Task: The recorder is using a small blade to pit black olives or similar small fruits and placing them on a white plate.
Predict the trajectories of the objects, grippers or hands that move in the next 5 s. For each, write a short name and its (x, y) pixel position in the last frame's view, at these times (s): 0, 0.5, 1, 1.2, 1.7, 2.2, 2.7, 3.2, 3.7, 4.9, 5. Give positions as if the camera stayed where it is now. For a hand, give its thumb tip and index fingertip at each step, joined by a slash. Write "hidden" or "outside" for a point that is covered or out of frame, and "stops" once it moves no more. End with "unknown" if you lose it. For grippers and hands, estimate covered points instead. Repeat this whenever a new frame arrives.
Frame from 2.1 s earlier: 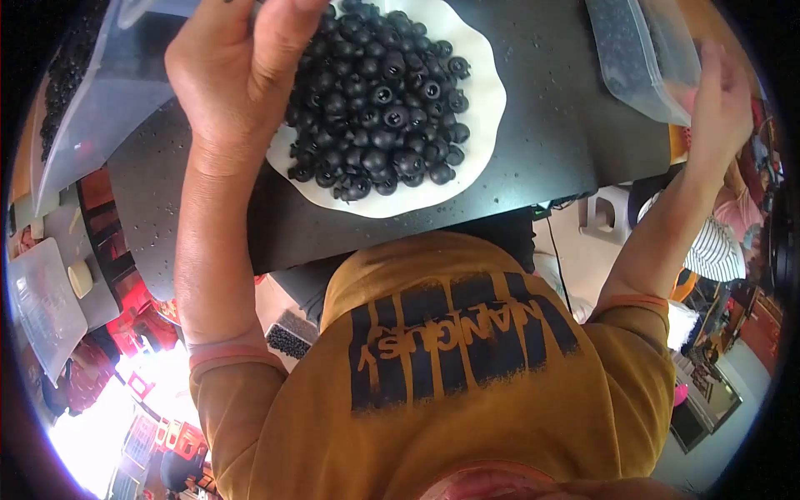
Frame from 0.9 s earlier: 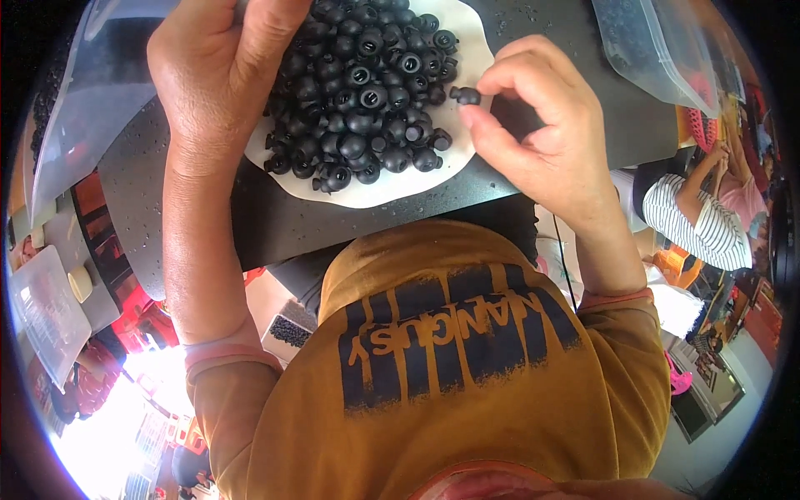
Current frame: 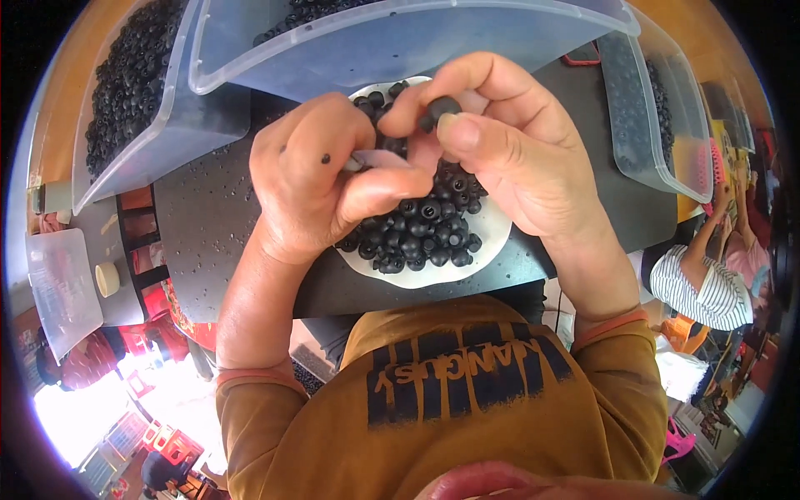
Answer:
small blade knife: (372, 160) (394, 140) (420, 168) (422, 166) (427, 162) (439, 165) (442, 172) (315, 132) (311, 111) (369, 138) (375, 152)
small black round piece: (441, 114) (424, 136) (407, 174) (404, 173) (418, 171) (418, 175) (473, 181) (544, 194) hidden hidden hidden
left hand: (435, 199)/(358, 150) (446, 182)/(373, 141) (455, 216)/(382, 158) (454, 216)/(383, 159) (460, 218)/(388, 157) (476, 208)/(384, 170) (484, 206)/(396, 176) (392, 160)/(312, 134) (357, 93)/(338, 79) (426, 150)/(363, 124) (435, 178)/(365, 141)
right hand: (469, 124)/(430, 100) (469, 123)/(400, 120) (466, 143)/(412, 157) (471, 138)/(423, 160) (470, 145)/(435, 158) (478, 139)/(454, 158) (484, 134)/(457, 158) (565, 158)/(538, 157) (624, 160)/(627, 157) (508, 222)/(495, 209) (509, 210)/(486, 199)

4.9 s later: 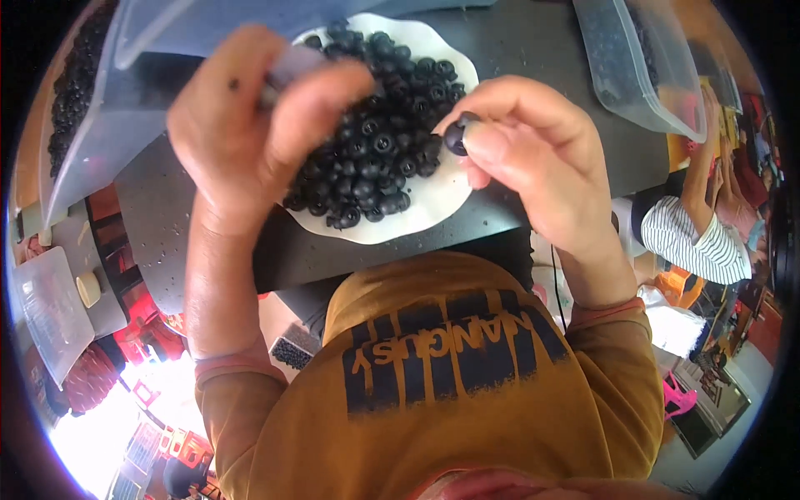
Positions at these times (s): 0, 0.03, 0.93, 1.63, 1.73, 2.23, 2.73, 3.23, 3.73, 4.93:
small blade knife: (291, 69) (298, 81) (322, 78) (350, 72) (355, 71) (369, 82) (341, 86) (354, 84) (373, 100) (363, 89)
small black round piece: (460, 135) (453, 127) (338, 66) (355, 78) (362, 78) (367, 85) (354, 87) (356, 86) (354, 74) (352, 70)
left hand: (354, 66)/(290, 59) (367, 96)/(292, 76) (389, 122)/(301, 58) (399, 139)/(318, 52) (404, 138)/(321, 50) (410, 138)/(330, 45) (403, 130)/(308, 82) (404, 135)/(312, 73) (415, 133)/(317, 93) (402, 136)/(320, 58)
right hand: (473, 147)/(456, 135) (470, 129)/(442, 123) (380, 33)/(324, 50) (390, 38)/(342, 53) (392, 31)/(348, 57) (399, 25)/(357, 60) (388, 30)/(366, 66) stops

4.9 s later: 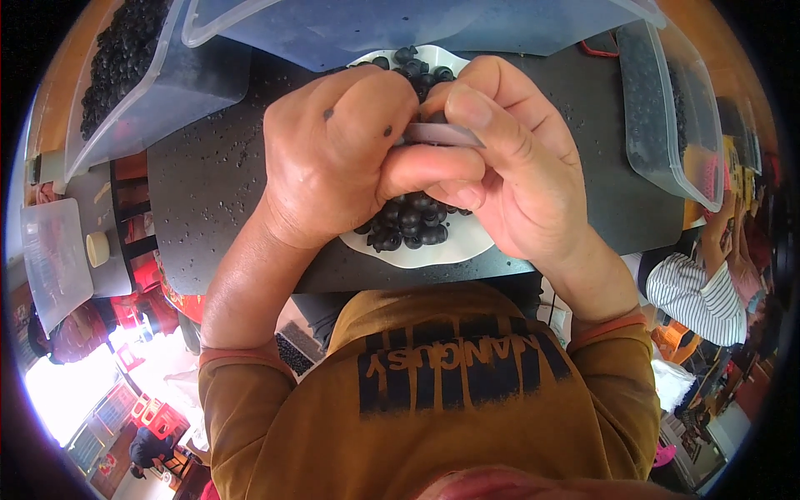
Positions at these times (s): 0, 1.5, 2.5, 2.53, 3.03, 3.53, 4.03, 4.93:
small blade knife: (436, 134) (373, 48) (395, 60) (396, 64) (392, 118) (427, 144) (436, 143) (349, 72)
small black round piece: hidden (510, 141) (518, 125) (515, 121) (413, 137) (430, 156) (438, 154) hidden
left hand: (464, 185)/(400, 92) (414, 77)/(359, 71) (433, 91)/(371, 83) (441, 100)/(379, 83) (450, 221)/(364, 122) (460, 216)/(388, 129) (473, 189)/(387, 132) (397, 102)/(342, 72)
right hand: (479, 95)/(451, 119) (516, 152)/(517, 121) (517, 135)/(526, 119) (512, 135)/(521, 117) (475, 110)/(403, 99) (476, 118)/(421, 127) (485, 123)/(438, 134) (718, 118)/(720, 118)

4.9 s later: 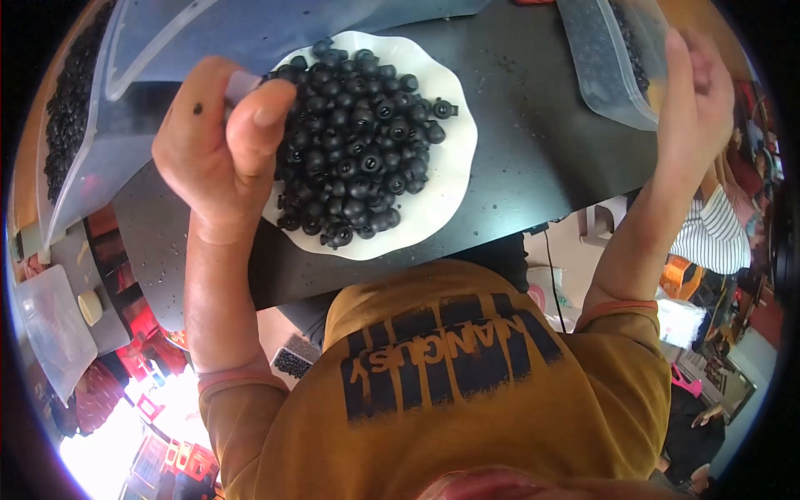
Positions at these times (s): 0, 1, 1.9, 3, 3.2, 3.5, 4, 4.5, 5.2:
small blade knife: (244, 86) (267, 87) (331, 111) (376, 141) (384, 160) (308, 132) (236, 65) (231, 43) (221, 49)
small black round piece: (444, 109) hidden (357, 125) (378, 152) (369, 136) (372, 137) hidden hidden hidden
left hand: (285, 101)/(246, 86) (335, 108)/(269, 95) (395, 203)/(299, 112) (411, 189)/(319, 115) (415, 174)/(318, 147) (371, 194)/(277, 131) (236, 102)/(245, 98) (235, 64)/(246, 90) (233, 64)/(241, 87)
right hand: (671, 36)/(674, 37) (490, 119)/(490, 106) (383, 102)/(335, 98) (398, 100)/(368, 122) (398, 105)/(372, 120) (402, 105)/(367, 124) (670, 43)/(686, 43) (420, 68)/(411, 49) (393, 72)/(395, 61)

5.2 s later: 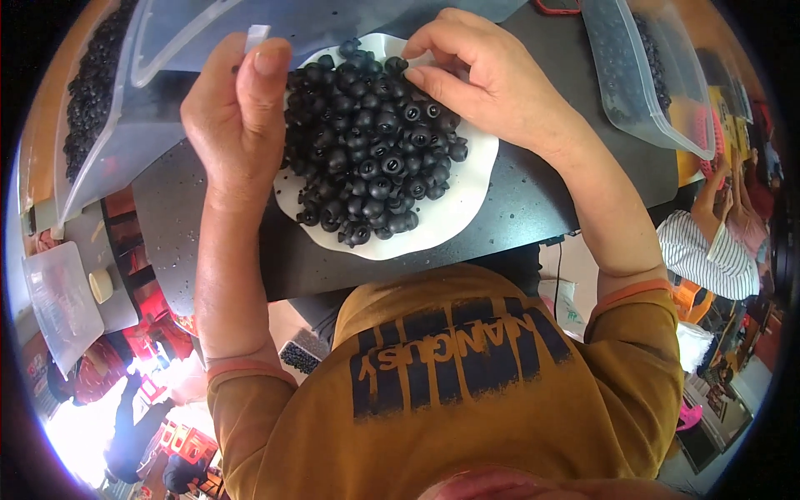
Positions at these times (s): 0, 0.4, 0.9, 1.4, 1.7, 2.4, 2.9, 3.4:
small blade knife: (255, 39) (259, 32) (281, 35) (306, 47) (307, 71) (284, 232) (356, 292) (368, 305)
small black round piece: hidden hidden (402, 62) (416, 66) (416, 73) (347, 243) (358, 297) (366, 334)
left hand: (268, 54)/(272, 79) (272, 39)/(267, 61) (307, 42)/(278, 54) (323, 50)/(282, 67) (327, 85)/(275, 91) (363, 294)/(286, 232) (424, 343)/(337, 274) (429, 357)/(345, 282)
right hand: (422, 75)/(425, 64) (418, 68)/(420, 62) (415, 72)/(406, 53) (424, 74)/(427, 55) (428, 70)/(430, 54) (377, 197)/(310, 193) (376, 266)/(351, 270) (391, 305)/(378, 308)

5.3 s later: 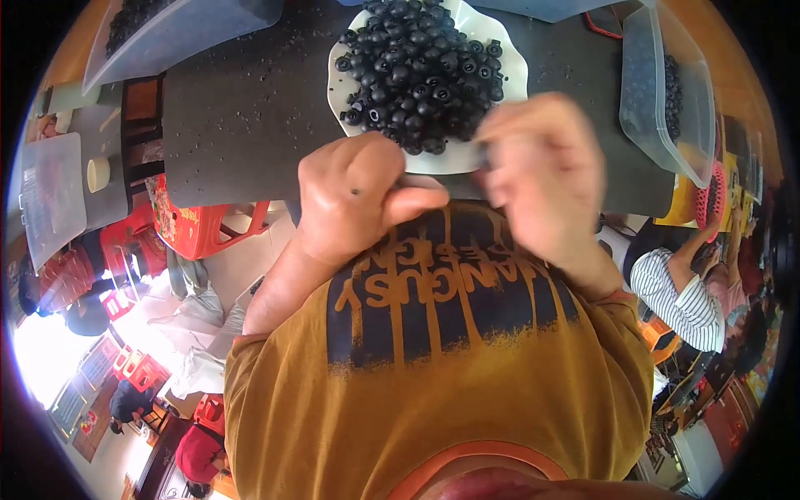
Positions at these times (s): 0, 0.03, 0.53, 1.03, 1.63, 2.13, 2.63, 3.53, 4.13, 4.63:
small blade knife: (416, 182) (407, 181) (364, 164) (374, 165) (384, 163) (422, 163) (457, 184) (460, 178) (456, 204) (397, 195)
small black round piece: (485, 156) (534, 134) hidden hidden hidden hidden hidden hidden hidden hidden
small black round piece: (489, 112) (489, 112) (489, 112) (506, 109) (539, 97) (538, 161) (482, 202) (484, 185) hidden hidden
left hand: (453, 206)/(383, 181) (447, 205)/(379, 181) (384, 165)/(347, 173) (396, 165)/(360, 173) (411, 168)/(371, 168) (474, 204)/(416, 173) (495, 247)/(432, 184) (498, 237)/(438, 168) (491, 237)/(425, 185) (455, 227)/(383, 188)
right hand: (505, 138)/(494, 138) (573, 126)/(562, 121) (544, 112)/(553, 98) (503, 123)/(517, 111) (530, 107)/(543, 99) (545, 150)/(522, 132) (496, 179)/(473, 174) (501, 170)/(479, 170) (487, 176)/(476, 186) (701, 138)/(696, 126)

